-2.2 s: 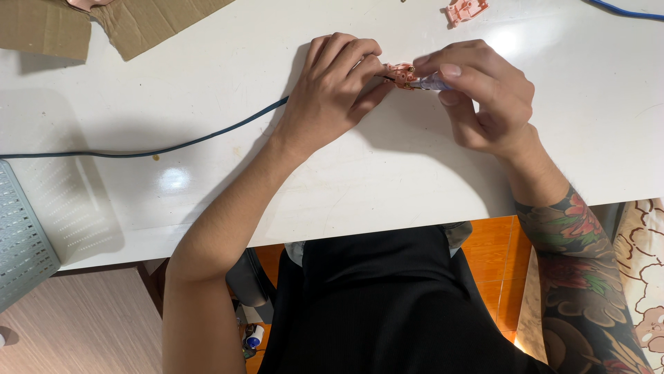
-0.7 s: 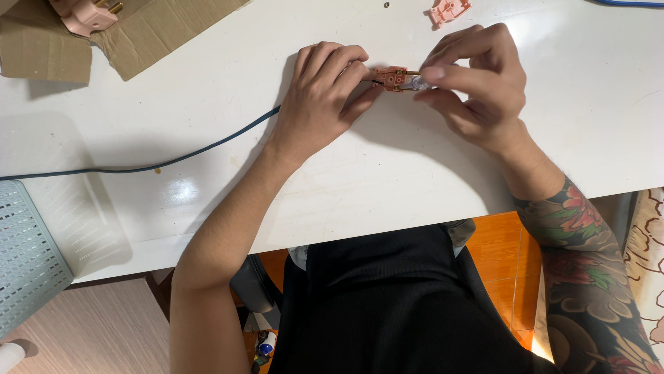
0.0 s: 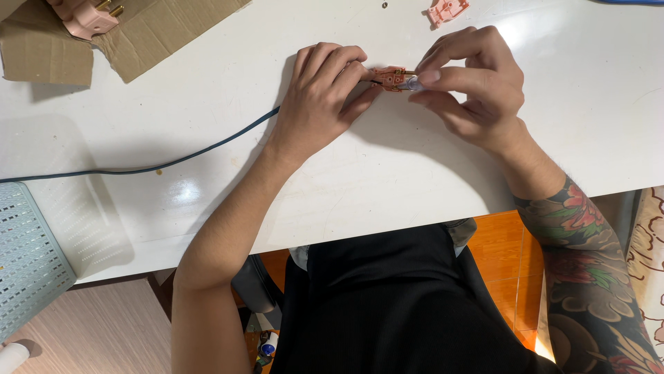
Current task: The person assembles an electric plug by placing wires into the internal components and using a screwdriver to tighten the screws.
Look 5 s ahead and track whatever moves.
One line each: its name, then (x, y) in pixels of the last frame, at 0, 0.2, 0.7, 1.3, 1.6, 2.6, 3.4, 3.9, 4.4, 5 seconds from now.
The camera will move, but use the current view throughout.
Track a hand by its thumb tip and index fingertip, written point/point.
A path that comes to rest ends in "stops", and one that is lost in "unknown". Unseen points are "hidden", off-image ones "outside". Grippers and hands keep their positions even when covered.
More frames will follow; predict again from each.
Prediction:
clear-handled screwdriver: (412, 83) (414, 82) (416, 81) (424, 83) (422, 73) (517, 45) (441, 71) (489, 53) (490, 59) (450, 73)
left hand: (380, 82)/(365, 79) (379, 83)/(365, 78) (380, 83)/(362, 77) (379, 80)/(359, 75) (371, 71)/(353, 76) (375, 78)/(367, 69) (385, 77)/(383, 80) (386, 72)/(385, 78) (393, 82)/(385, 75) (395, 81)/(384, 73)
right hand: (414, 89)/(426, 77) (432, 76)/(422, 70) (418, 83)/(432, 68) (422, 97)/(445, 73) (420, 93)/(461, 52) (465, 55)/(449, 62) (408, 77)/(405, 79) (475, 51)/(467, 40) (492, 72)/(492, 38) (460, 76)/(464, 56)

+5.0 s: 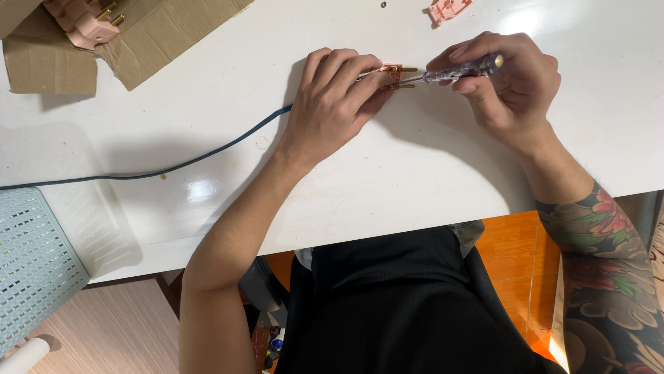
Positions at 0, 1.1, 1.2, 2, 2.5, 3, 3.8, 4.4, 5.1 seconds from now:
clear-handled screwdriver: (452, 73) (404, 83) (405, 85) (430, 78) (425, 36) (418, 27) (434, 29) (413, 26) (413, 26)
small pink clamp piece: hidden hidden hidden outside outside outside outside outside (403, 59)
left hand: (395, 82)/(383, 74) (392, 82)/(392, 79) (390, 82)/(388, 78) (391, 84)/(384, 74) (385, 76)/(373, 76) (319, 54)/(326, 50) (367, 3)/(359, 7) (377, 80)/(369, 39) (373, 85)/(366, 72)
right hand: (462, 76)/(467, 55) (404, 96)/(404, 89) (398, 102)/(413, 87) (452, 82)/(444, 62) (455, 53)/(460, 46) (449, 46)/(448, 31) (469, 53)/(467, 37) (445, 10)/outside (402, 78)/(401, 46)

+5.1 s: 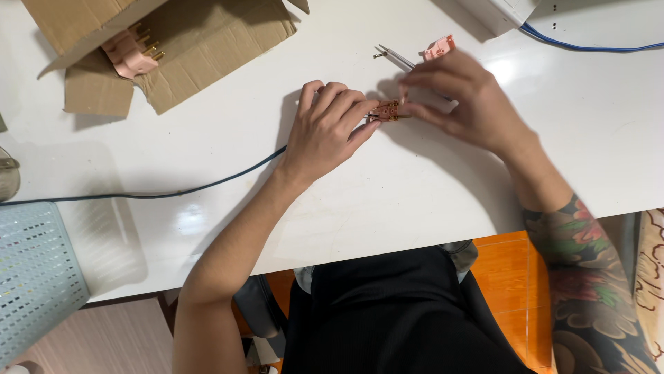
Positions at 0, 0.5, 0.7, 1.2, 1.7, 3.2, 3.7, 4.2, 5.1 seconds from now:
clear-handled screwdriver: (405, 63) (405, 63) (405, 63) (405, 63) (415, 70) (419, 99) (413, 102) (367, 122) (385, 109)
small pink clamp piece: (404, 95) (392, 112) (391, 111) (393, 111) (397, 108) hidden hidden hidden hidden
left hand: (378, 116)/(372, 104) (378, 114)/(373, 105) (378, 114)/(373, 104) (393, 119)/(387, 96) (396, 111)/(396, 101) (396, 112)/(400, 98) (397, 112)/(396, 99) (390, 116)/(377, 97) (395, 113)/(383, 93)
right hand: (403, 110)/(402, 84) (389, 118)/(393, 99) (387, 118)/(391, 103) (430, 89)/(454, 72) (440, 78)/(456, 70) (430, 105)/(429, 88) (429, 93)/(423, 62) (398, 117)/(386, 101) (416, 103)/(393, 95)

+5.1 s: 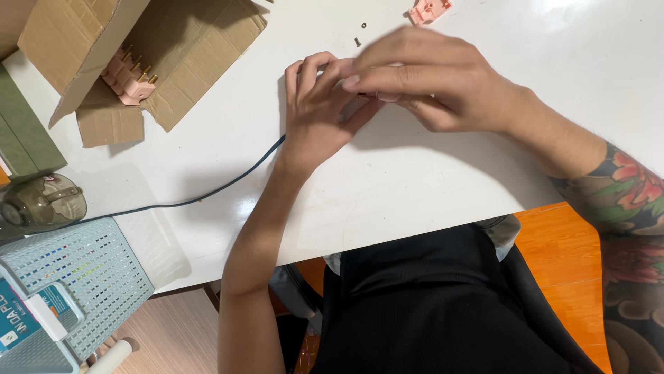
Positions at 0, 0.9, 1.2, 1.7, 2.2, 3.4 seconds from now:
clear-handled screwdriver: (365, 93) (350, 106) (391, 86) (380, 94) stops
left hand: (383, 93)/(365, 74) (382, 96)/(363, 84) (382, 94)/(368, 83) (382, 93)/(366, 89) (380, 91)/(382, 71) (382, 97)/(370, 82)
right hand: (378, 89)/(349, 85) (367, 106)/(351, 92) (401, 93)/(369, 67) (392, 101)/(363, 82) (391, 88)/(374, 75) (385, 92)/(360, 79)

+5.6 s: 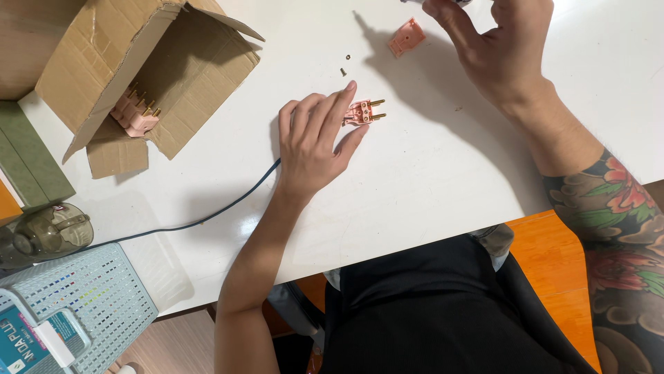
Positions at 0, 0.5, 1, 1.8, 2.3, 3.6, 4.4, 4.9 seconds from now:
pink plug cover: (406, 37) (406, 38) (401, 43) (394, 54) (386, 50) (351, 118) stops
small metal nut: (349, 57) (349, 57) (349, 57) (349, 57) (349, 57) (349, 57) (346, 52) (359, 83)
left hand: (365, 118)/(351, 88) (356, 118)/(359, 104) (360, 120)/(355, 98) (365, 122)/(358, 102) (329, 119)/(327, 124) (334, 129)/(342, 108) (351, 124)/(345, 112) (351, 122)/(344, 113)

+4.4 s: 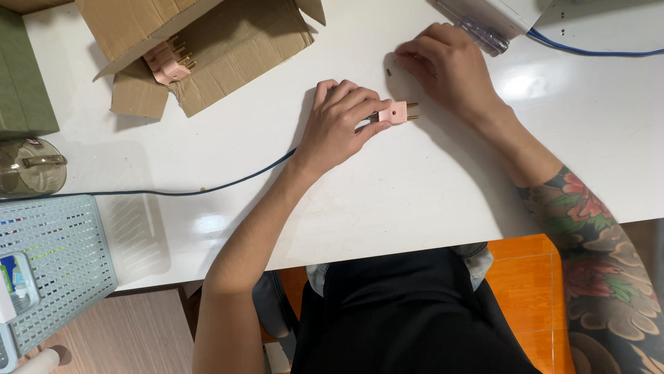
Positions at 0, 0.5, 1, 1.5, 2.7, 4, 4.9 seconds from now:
pink plug body with brass pins and attached cord: (394, 113) (394, 113) (389, 116) (394, 112) (380, 99) (342, 62) (353, 71)
pink plug cover: (393, 112) (393, 112) (388, 115) (393, 111) (379, 100) (340, 63) (351, 72)
small screw: (388, 72) (388, 72) (388, 72) (388, 72) (388, 72) (388, 72) (401, 78)
small metal nut: (396, 56) (406, 84) (393, 108) (394, 111) hidden hidden hidden
left hand: (390, 119)/(387, 107) (390, 118)/(386, 108) (391, 120)/(384, 108) (389, 118)/(387, 105) (370, 106)/(373, 95) (342, 77)/(336, 71) (352, 87)/(344, 81)
right hand: (404, 54)/(400, 54) (413, 88)/(410, 89) (395, 112)/(396, 107) (400, 130)/(397, 98) (429, 84)/(417, 73) (435, 48)/(420, 39) (407, 73)/(410, 74)

